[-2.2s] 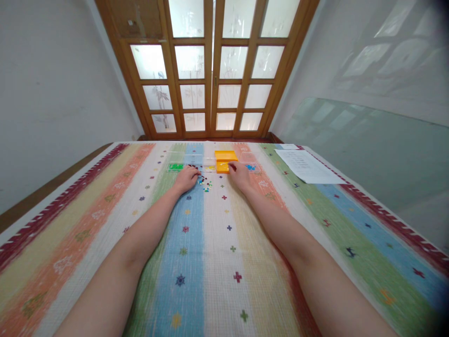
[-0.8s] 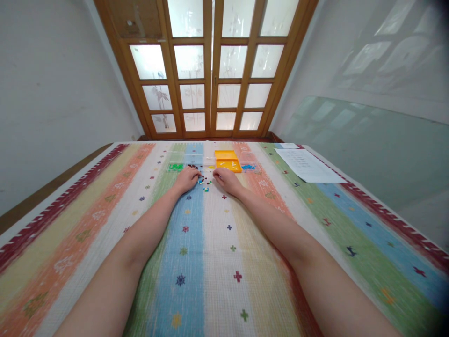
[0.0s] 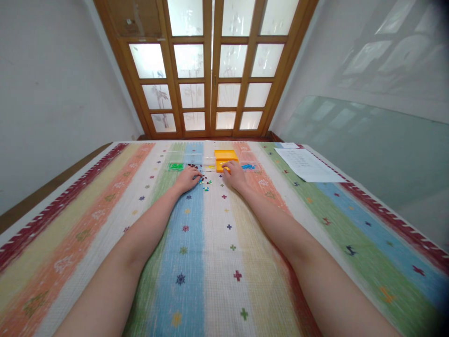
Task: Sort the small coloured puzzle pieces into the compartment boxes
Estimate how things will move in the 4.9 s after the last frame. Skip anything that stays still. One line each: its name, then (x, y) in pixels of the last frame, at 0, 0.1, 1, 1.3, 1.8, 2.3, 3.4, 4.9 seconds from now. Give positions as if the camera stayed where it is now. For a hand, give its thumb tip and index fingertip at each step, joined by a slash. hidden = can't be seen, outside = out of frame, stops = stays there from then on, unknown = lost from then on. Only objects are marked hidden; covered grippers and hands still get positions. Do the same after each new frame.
small white puzzle piece: hidden hidden hidden hidden (212, 181) (224, 166) hidden hidden
left hand: (200, 177)/(203, 178) (200, 177)/(203, 178) (208, 182)/(212, 180) (207, 179)/(210, 178) (206, 181)/(208, 181) (207, 180)/(209, 182) (200, 171)/(201, 171) (191, 168)/(193, 163)
right hand: (226, 169)/(222, 168) (223, 171)/(220, 171) (220, 173)/(218, 174) (217, 178)/(215, 178) (215, 180)/(214, 182) (227, 170)/(223, 168) (224, 170)/(221, 166) (212, 185)/(211, 184)

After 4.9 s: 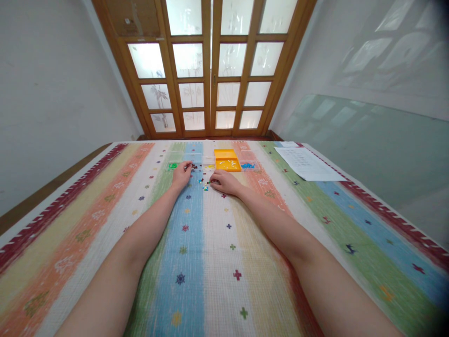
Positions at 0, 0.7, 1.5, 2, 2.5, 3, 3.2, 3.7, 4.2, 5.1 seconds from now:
small white puzzle piece: (210, 183) (217, 171) (226, 165) hidden hidden hidden hidden hidden hidden hidden
small green puzzle piece: hidden hidden (208, 183) (209, 181) (185, 165) (175, 165) (176, 165) hidden hidden hidden
left hand: (191, 167)/(193, 163) (195, 171)/(199, 169) (209, 182)/(209, 183) (209, 182)/(209, 182) (186, 166)/(187, 166) (176, 166)/(176, 167) (176, 166)/(176, 166) (186, 166)/(187, 167) (190, 168)/(192, 168) (190, 169)/(193, 169)
right hand: (212, 185)/(210, 184) (220, 173)/(218, 173) (228, 167)/(225, 164) (225, 169)/(222, 168) (219, 174)/(216, 174) (202, 193)/(196, 184) (201, 194)/(194, 186) (201, 192)/(197, 180) (201, 192)/(196, 181) (208, 186)/(207, 186)

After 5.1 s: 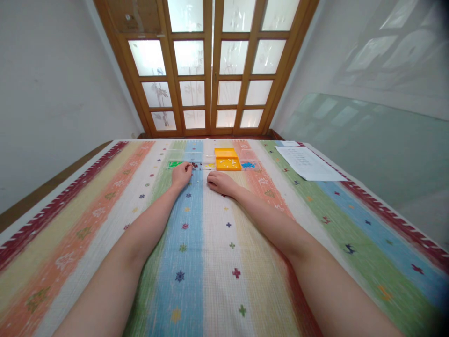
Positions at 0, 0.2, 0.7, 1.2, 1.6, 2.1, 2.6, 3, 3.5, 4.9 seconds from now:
small blue puzzle piece: hidden hidden hidden hidden hidden hidden (215, 179) (224, 167) (245, 161) hidden
left hand: (191, 167)/(193, 167) (191, 167)/(194, 167) (192, 168)/(195, 168) (196, 171)/(199, 171) (205, 179)/(207, 179) (206, 180)/(209, 180) (206, 179)/(208, 180) (206, 179)/(209, 180) (206, 179)/(209, 179) (204, 178)/(205, 178)
right hand: (208, 184)/(207, 185) (203, 189)/(198, 184) (212, 181)/(209, 180) (218, 178)/(213, 178) (217, 179)/(215, 179) (217, 185)/(219, 185) (215, 182)/(216, 182) (225, 169)/(223, 170) (247, 160)/(244, 158) (219, 175)/(218, 176)

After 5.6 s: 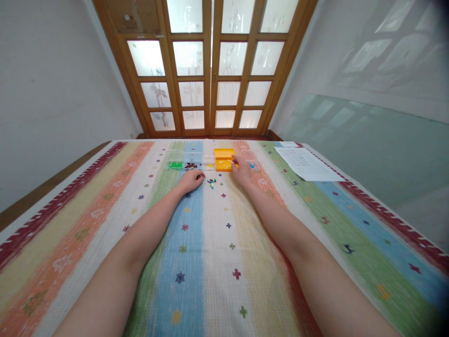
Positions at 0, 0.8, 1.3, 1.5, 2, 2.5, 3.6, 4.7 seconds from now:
left hand: (203, 178)/(205, 179) (203, 178)/(205, 179) (203, 178)/(205, 179) (203, 178)/(205, 179) (203, 178)/(205, 179) (203, 178)/(205, 179) (204, 180)/(207, 178) (186, 166)/(188, 165)
right hand: (234, 164)/(231, 158) (219, 182)/(215, 182) (217, 180)/(213, 180) (216, 182)/(212, 182) (214, 185)/(211, 185) (215, 188)/(217, 188) (250, 161)/(248, 161) (221, 175)/(219, 176)

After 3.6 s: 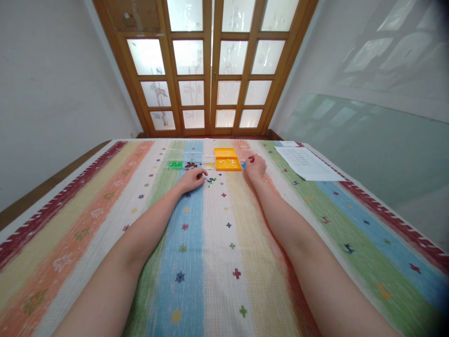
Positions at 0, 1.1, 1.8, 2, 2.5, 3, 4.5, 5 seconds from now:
left hand: (204, 179)/(207, 178) (186, 166)/(188, 164) (173, 164)/(173, 163) (176, 163)/(176, 163) (184, 166)/(185, 166) stops
right hand: (250, 161)/(248, 160) (222, 174)/(220, 176) (219, 180)/(216, 181) (217, 182)/(213, 183) (218, 182)/(212, 182) (216, 183)/(212, 183) (224, 170)/(220, 170) (212, 181)/(209, 182)

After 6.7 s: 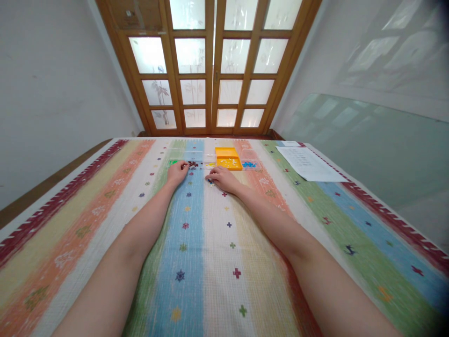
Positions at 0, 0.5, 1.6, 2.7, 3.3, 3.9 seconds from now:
right hand: (211, 179)/(206, 180) (212, 180)/(212, 181) (236, 162)/(235, 162) (224, 170)/(221, 170) (216, 177)/(213, 179) (213, 179)/(213, 180)

